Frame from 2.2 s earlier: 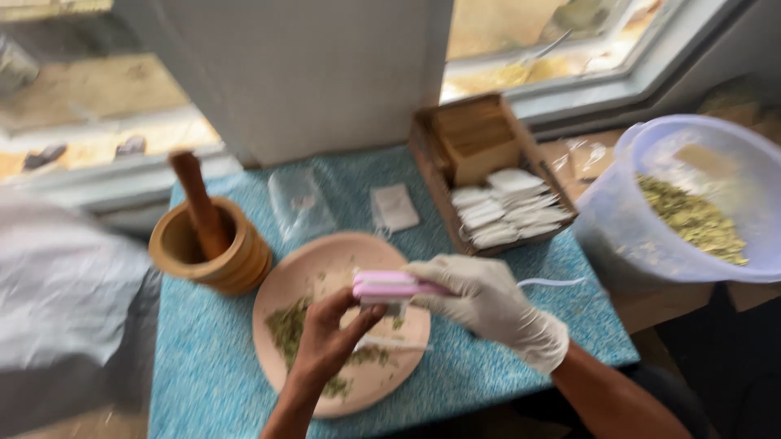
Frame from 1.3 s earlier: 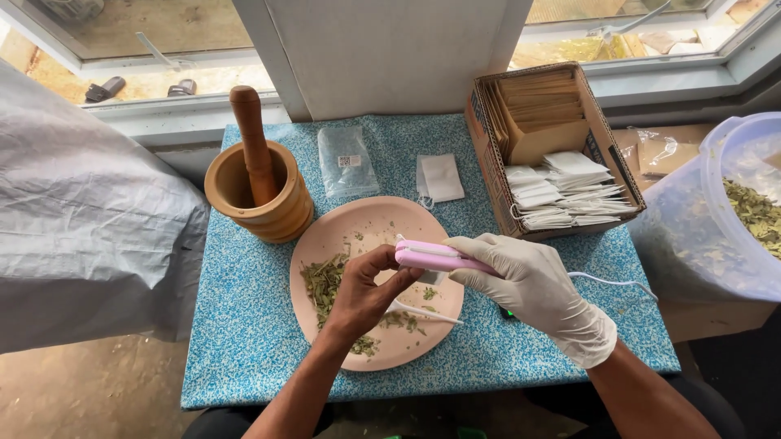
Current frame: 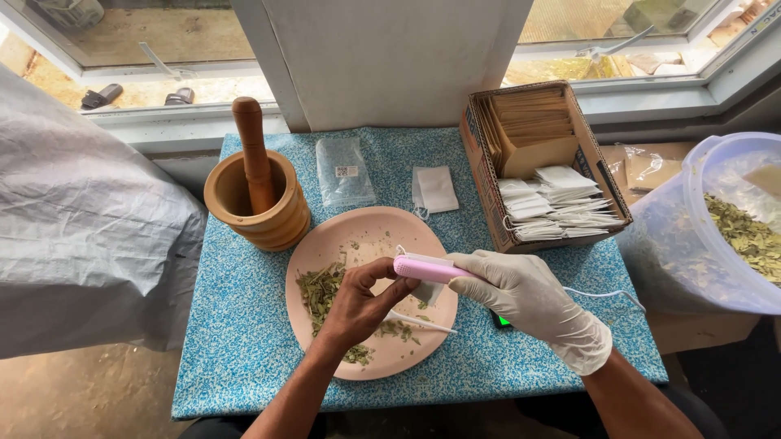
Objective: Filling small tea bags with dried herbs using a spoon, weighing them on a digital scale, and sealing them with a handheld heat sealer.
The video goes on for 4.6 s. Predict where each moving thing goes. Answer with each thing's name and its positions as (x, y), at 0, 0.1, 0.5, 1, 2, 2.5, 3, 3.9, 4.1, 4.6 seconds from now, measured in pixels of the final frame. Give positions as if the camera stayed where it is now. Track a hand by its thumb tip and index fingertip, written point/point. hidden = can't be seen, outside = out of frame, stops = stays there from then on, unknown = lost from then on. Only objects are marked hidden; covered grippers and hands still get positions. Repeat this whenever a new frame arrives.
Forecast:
pink handheld heat sealer: (441, 271) (440, 270) (440, 271) (429, 227) (409, 200) (403, 196) (426, 209) (580, 294) (575, 294) (569, 310)
white drawstring tea bag: (426, 287) (425, 286) (424, 286) (413, 234) (402, 212) (401, 211) (409, 215) (391, 204) (392, 205) (432, 255)
left hand: (420, 280)/(422, 277) (420, 279)/(421, 276) (423, 282)/(416, 275) (418, 230)/(411, 223) (400, 204)/(402, 196) (401, 204)/(401, 199) (405, 214)/(403, 212) (384, 209)/(375, 218) (384, 210)/(376, 218) (418, 258)/(417, 256)
right hand: (452, 281)/(437, 255) (450, 280)/(437, 255) (447, 283)/(440, 255) (443, 230)/(439, 205) (433, 207)/(429, 182) (430, 206)/(424, 185) (447, 222)/(443, 183) (581, 311)/(588, 275) (576, 310)/(586, 281) (503, 280)/(489, 225)

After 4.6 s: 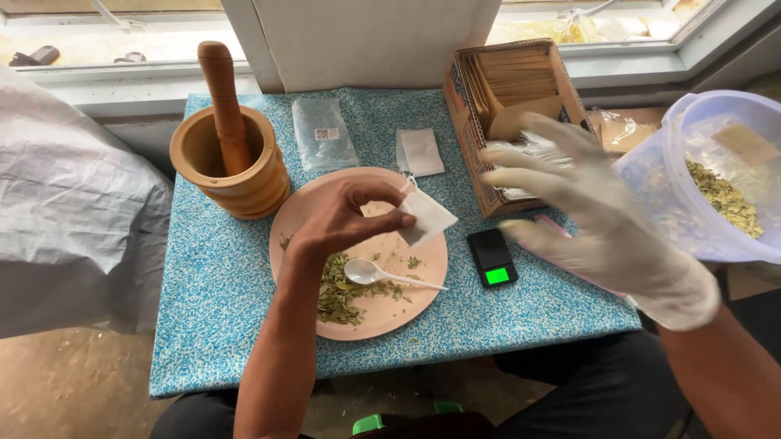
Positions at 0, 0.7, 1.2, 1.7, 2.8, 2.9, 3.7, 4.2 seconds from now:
white drawstring tea bag: (425, 216) (420, 208) (524, 112) hidden hidden hidden hidden hidden
white drawstring tea bag: (421, 151) (421, 151) (421, 151) (421, 151) (420, 150) (420, 152) (389, 153) (378, 200)
left hand: (410, 220)/(408, 218) (412, 214)/(414, 209) (394, 198)/(401, 177) (385, 186)/(391, 171) (353, 162)/(364, 157) (353, 163)/(365, 159) (384, 179)/(360, 122) (385, 197)/(387, 187)
right hand: (501, 235)/(489, 176) (427, 213)/(414, 152) (553, 105)/(532, 97) (518, 141)/(512, 139) (435, 172)/(432, 158) (436, 166)/(441, 160) (415, 152)/(396, 97) (398, 195)/(404, 131)

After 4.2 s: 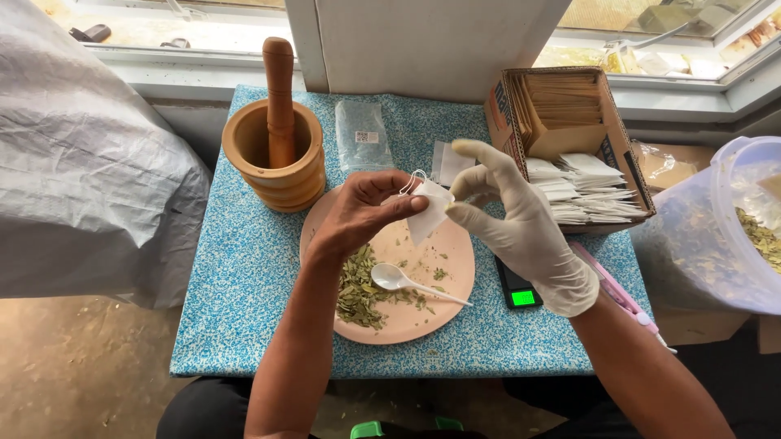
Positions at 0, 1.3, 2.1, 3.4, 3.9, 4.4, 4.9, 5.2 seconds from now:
white drawstring tea bag: (428, 210) (352, 210) (358, 218) (387, 249) (397, 246) (407, 243) (350, 212) (343, 203)
white plastic spoon: (412, 284) (419, 254) (415, 251) (432, 215) (432, 225) (431, 225) (442, 222) (387, 312)
left hand: (428, 206)/(430, 197) (353, 194)/(363, 194) (360, 203)/(370, 203) (401, 267)/(400, 248) (409, 269)/(414, 221) (411, 262)/(417, 231) (366, 228)/(362, 205) (362, 222)/(358, 189)
right hand: (443, 206)/(457, 144) (437, 256)/(433, 253) (426, 246)/(414, 248) (444, 210)/(434, 208) (446, 216)/(451, 217) (470, 193)/(475, 203) (468, 222)/(458, 216) (416, 304)/(394, 300)

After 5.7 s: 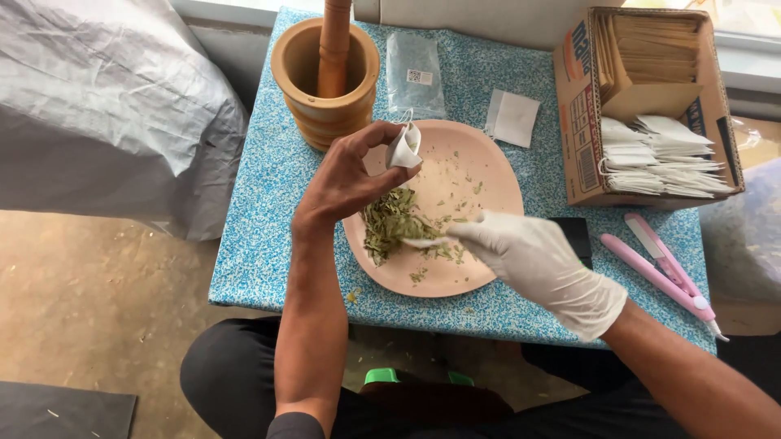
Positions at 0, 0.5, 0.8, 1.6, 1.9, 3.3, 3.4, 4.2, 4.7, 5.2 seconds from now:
white drawstring tea bag: (404, 148) (403, 147) (401, 148) (416, 177) (426, 184) (404, 155) (404, 154) (419, 178) (432, 186) (431, 174)
white plastic spoon: (442, 239) (480, 248) (448, 218) (500, 196) (510, 176) (465, 171) (447, 186) (508, 172) (474, 169) (454, 165)
left hand: (415, 174)/(415, 136) (414, 174)/(413, 140) (414, 174)/(412, 141) (420, 201)/(425, 163) (430, 211)/(437, 171) (415, 182)/(411, 147) (413, 180)/(409, 144) (422, 203)/(427, 161) (439, 213)/(447, 171) (434, 200)/(439, 164)
right hand: (467, 238)/(450, 234) (497, 233)/(488, 241) (468, 218)/(460, 219) (523, 200)/(506, 190) (537, 176)/(516, 170) (486, 164)/(478, 171) (466, 177)/(454, 181) (538, 166)/(514, 159) (494, 157)/(498, 162) (490, 138)/(498, 152)

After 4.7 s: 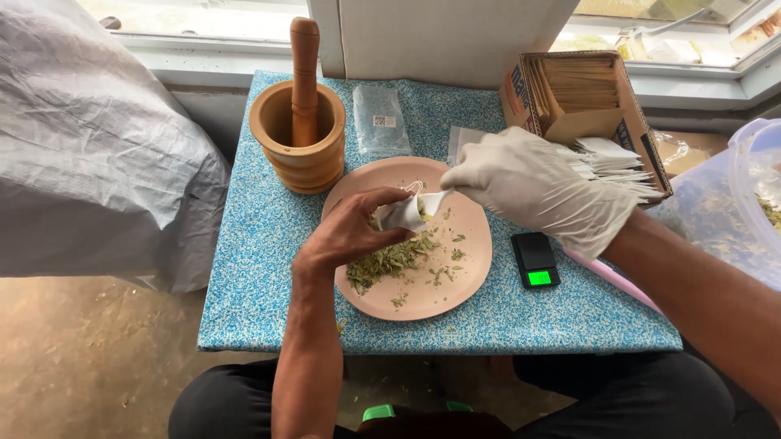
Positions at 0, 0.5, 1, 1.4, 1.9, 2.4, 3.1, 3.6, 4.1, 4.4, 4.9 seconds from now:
white drawstring tea bag: (404, 213) (402, 203) (395, 179) (418, 188) (439, 191) (438, 189) (450, 189) (451, 189) (469, 193) (469, 183) (480, 201)
white plastic spoon: (439, 195) (420, 192) (446, 236) (434, 258) stops
left hand: (412, 237)/(416, 199) (408, 226)/(409, 193) (410, 201)/(394, 170) (432, 211)/(415, 178) (422, 208)/(432, 193) (428, 200)/(427, 177) (432, 195)/(435, 184) (441, 194)/(447, 189) (458, 217)/(461, 173) (458, 204)/(460, 184) (470, 212)/(471, 198)
right hand: (455, 183)/(459, 187) (447, 166)/(455, 178) (475, 240)/(454, 225) (453, 226)/(450, 198) (468, 191)/(464, 186) (451, 198)/(451, 196) (453, 195)/(453, 189) (465, 207)/(467, 180) (475, 201)/(477, 195) (480, 206)/(483, 189) (478, 205)/(478, 197)

